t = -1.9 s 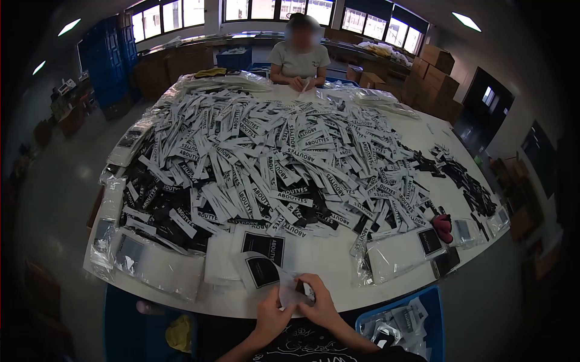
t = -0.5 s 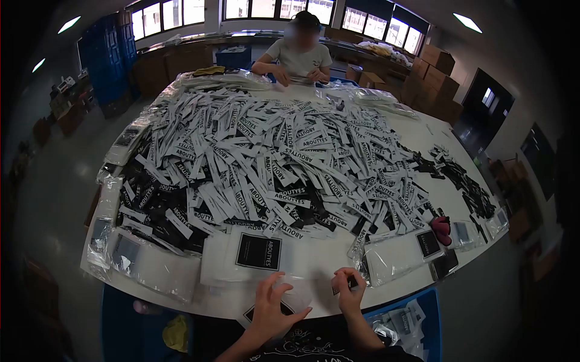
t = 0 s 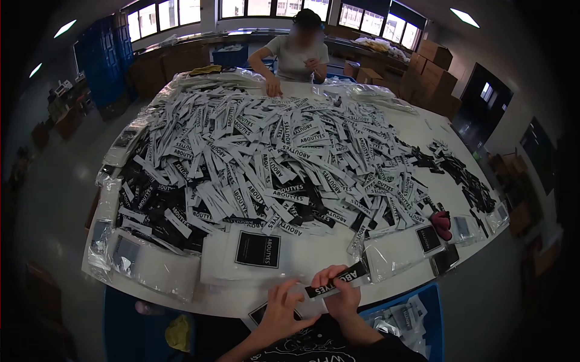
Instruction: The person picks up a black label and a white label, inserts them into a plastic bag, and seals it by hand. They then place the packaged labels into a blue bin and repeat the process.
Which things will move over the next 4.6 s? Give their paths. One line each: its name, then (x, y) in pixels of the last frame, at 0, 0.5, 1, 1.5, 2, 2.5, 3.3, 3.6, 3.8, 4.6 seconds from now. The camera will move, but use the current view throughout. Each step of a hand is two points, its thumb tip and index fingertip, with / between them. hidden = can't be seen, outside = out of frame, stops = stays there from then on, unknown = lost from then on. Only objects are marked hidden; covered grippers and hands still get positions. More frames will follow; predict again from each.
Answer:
frosted plastic bag with black logo: (283, 310) (285, 318) (288, 325) (298, 327) (289, 316) (290, 290) hidden hidden hidden hidden
pair of black and white labels: (335, 281) (318, 288) (303, 318) (307, 325) (291, 317) (291, 292) hidden hidden hidden hidden
pair of black and white labels: hidden hidden hidden hidden hidden hidden hidden (300, 194) (283, 195) (361, 290)
left hand: (315, 315)/(302, 296) (287, 300)/(284, 299) (295, 314)/(293, 313) (305, 329)/(295, 320) (289, 303)/(287, 300) (265, 262)/(277, 271) (289, 276)/(290, 266) (282, 271)/(280, 263) (282, 273)/(281, 269) (273, 274)/(272, 262)
right hand: (338, 282)/(332, 278) (313, 288)/(314, 272) (315, 316)/(311, 316) (308, 325)/(307, 323) (297, 302)/(298, 297) (308, 292)/(300, 287) (313, 195)/(317, 190) (298, 199)/(299, 190) (283, 203)/(283, 191) (350, 274)/(344, 281)

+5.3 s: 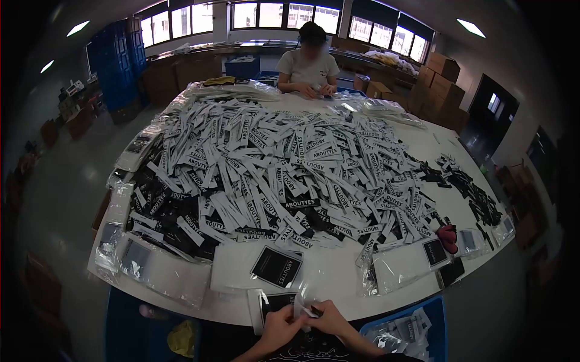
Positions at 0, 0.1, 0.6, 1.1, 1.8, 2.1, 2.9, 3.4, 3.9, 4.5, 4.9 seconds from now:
frosted plastic bag with black logo: (283, 307) (283, 294) (265, 294) (271, 306) (281, 306) (282, 317) (285, 317) (284, 319) (344, 314) hidden hidden
pair of black and white labels: (316, 310) (320, 305) (298, 310) (342, 304) (326, 289) (316, 298) (288, 320) (287, 316) (348, 313) hidden hidden
left hand: (306, 318)/(302, 307) (295, 310)/(295, 306) (295, 307)/(288, 305) (317, 331)/(320, 312) (308, 315)/(296, 294) (291, 306)/(281, 285) (285, 317)/(280, 306) (282, 300)/(283, 297) (291, 291)/(301, 287) (305, 289)/(304, 276) (305, 288)/(302, 276)
right hand: (300, 321)/(302, 315) (299, 316)/(301, 310) (298, 310)/(292, 293) (315, 311)/(320, 305) (324, 282)/(312, 280) (308, 296)/(307, 288) (304, 305)/(300, 310) (294, 302)/(286, 299) (360, 325)/(356, 316) (290, 225)/(296, 210) (317, 221)/(320, 209)

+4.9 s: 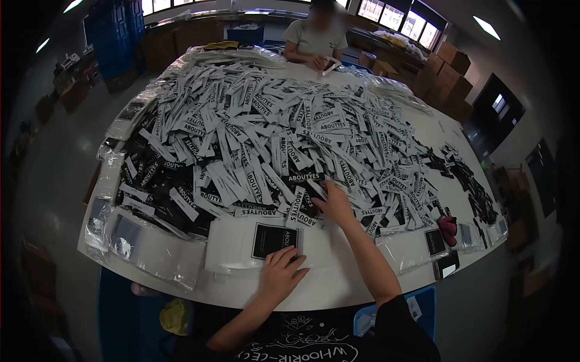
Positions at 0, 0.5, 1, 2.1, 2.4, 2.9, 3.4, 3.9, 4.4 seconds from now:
frosted plastic bag with black logo: (273, 243) (271, 241) (285, 257) (292, 278) (279, 264) (289, 276) (291, 293) (286, 300) (268, 304)
pair of black and white labels: (320, 189) (378, 231) (366, 298) (317, 293) (310, 288) (342, 279) (356, 275) (342, 274) (327, 277)
left hand: (306, 270)/(303, 258) (271, 257)/(269, 256) (292, 284)/(293, 276) (306, 301)/(305, 291) (300, 292)/(294, 288) (301, 297)/(292, 293) (315, 308)/(309, 281) (318, 307)/(315, 287) (313, 300)/(312, 282)
right hand: (321, 198)/(324, 185) (364, 231)/(361, 231) (358, 287)/(359, 284) (305, 303)/(306, 292) (306, 294)/(310, 275) (320, 287)/(321, 277) (344, 271)/(344, 273) (354, 266)/(347, 252) (328, 274)/(318, 267)

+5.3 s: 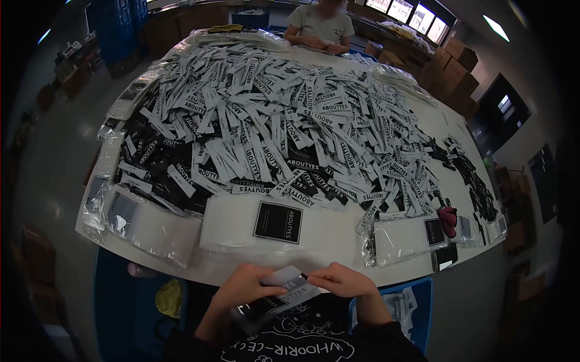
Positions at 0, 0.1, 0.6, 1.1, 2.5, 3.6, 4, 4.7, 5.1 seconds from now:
frosted plastic bag with black logo: (274, 298) (279, 300) (287, 277) (292, 288) hidden hidden hidden hidden hidden
frosted plastic bag with black logo: (275, 222) (275, 222) (275, 222) (275, 222) (275, 222) (262, 228) (266, 233) (269, 260) (281, 243)
pair of black and white labels: hidden hidden hidden hidden (307, 174) (358, 252) (326, 278) (291, 280) (300, 271)
left hand: (285, 292)/(279, 281) (291, 297)/(284, 286) (283, 263)/(284, 259) (285, 271)/(287, 268) outside (273, 244)/(271, 240) (268, 248)/(267, 240) (279, 277)/(280, 271) (286, 271)/(281, 260)
right hand: (311, 279)/(304, 274) (308, 289)/(301, 287) (295, 270)/(287, 263) (302, 271)/(296, 265) (314, 181)/(310, 165) (345, 242)/(347, 241) (315, 269)/(312, 276) (284, 283)/(283, 273) (296, 276)/(299, 247)

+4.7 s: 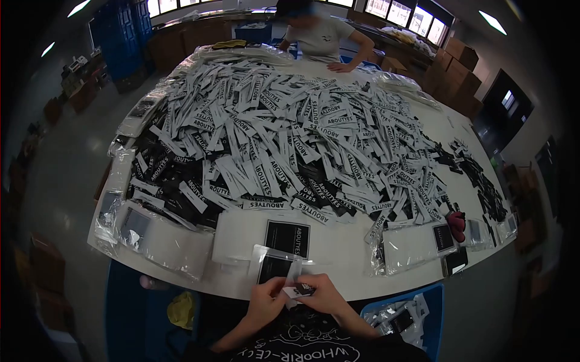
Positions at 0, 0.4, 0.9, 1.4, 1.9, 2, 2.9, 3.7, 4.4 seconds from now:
frosted plastic bag with black logo: (279, 271) (291, 256) (286, 270) (293, 285) (286, 285) (285, 283) (293, 305) (295, 293) (370, 305)
pair of black and white labels: (302, 291) (310, 282) (326, 286) (355, 279) (359, 269) (344, 270) (304, 303) (297, 294) (358, 298)
left hand: (290, 288)/(290, 282) (296, 282)/(291, 271) (295, 288)/(290, 282) (320, 307)/(321, 280) (317, 297)/(310, 265) (314, 296)/(306, 267) (295, 300)/(290, 298) (295, 280)/(299, 275) (298, 297)/(306, 295)
right hand: (294, 293)/(294, 284) (306, 286)/(308, 259) (317, 280)/(315, 261) (329, 286)/(331, 288) (373, 260)/(364, 252) (359, 258)/(348, 253) (328, 292)/(319, 289) (306, 281)/(300, 279) (363, 301)/(362, 290)

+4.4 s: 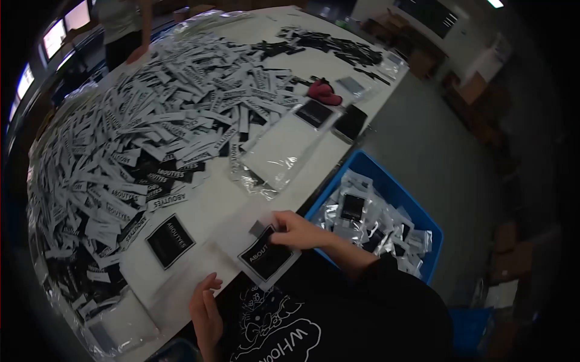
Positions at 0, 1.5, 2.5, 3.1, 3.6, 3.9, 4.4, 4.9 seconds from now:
frosted plastic bag with black logo: (169, 243) (169, 243) (169, 243) (163, 247) (160, 247) (157, 249) (177, 259) (189, 269)
pair of black and white labels: hidden hidden (188, 148) (216, 190) (235, 227) (227, 231) (213, 233) (219, 267)
left hand: (206, 288)/(214, 278) (195, 278)/(177, 257) (190, 253)/(170, 242) (209, 240)/(189, 223) (186, 238)/(178, 234) (182, 243)/(174, 233) (210, 264)/(192, 250) (200, 273)/(197, 265)
right hand: (270, 240)/(261, 230) (303, 242)/(306, 236) (190, 154)/(189, 147) (196, 190)/(205, 195) (215, 222)/(214, 226) (211, 232)/(215, 237) (206, 246)/(213, 245) (216, 272)/(201, 270)

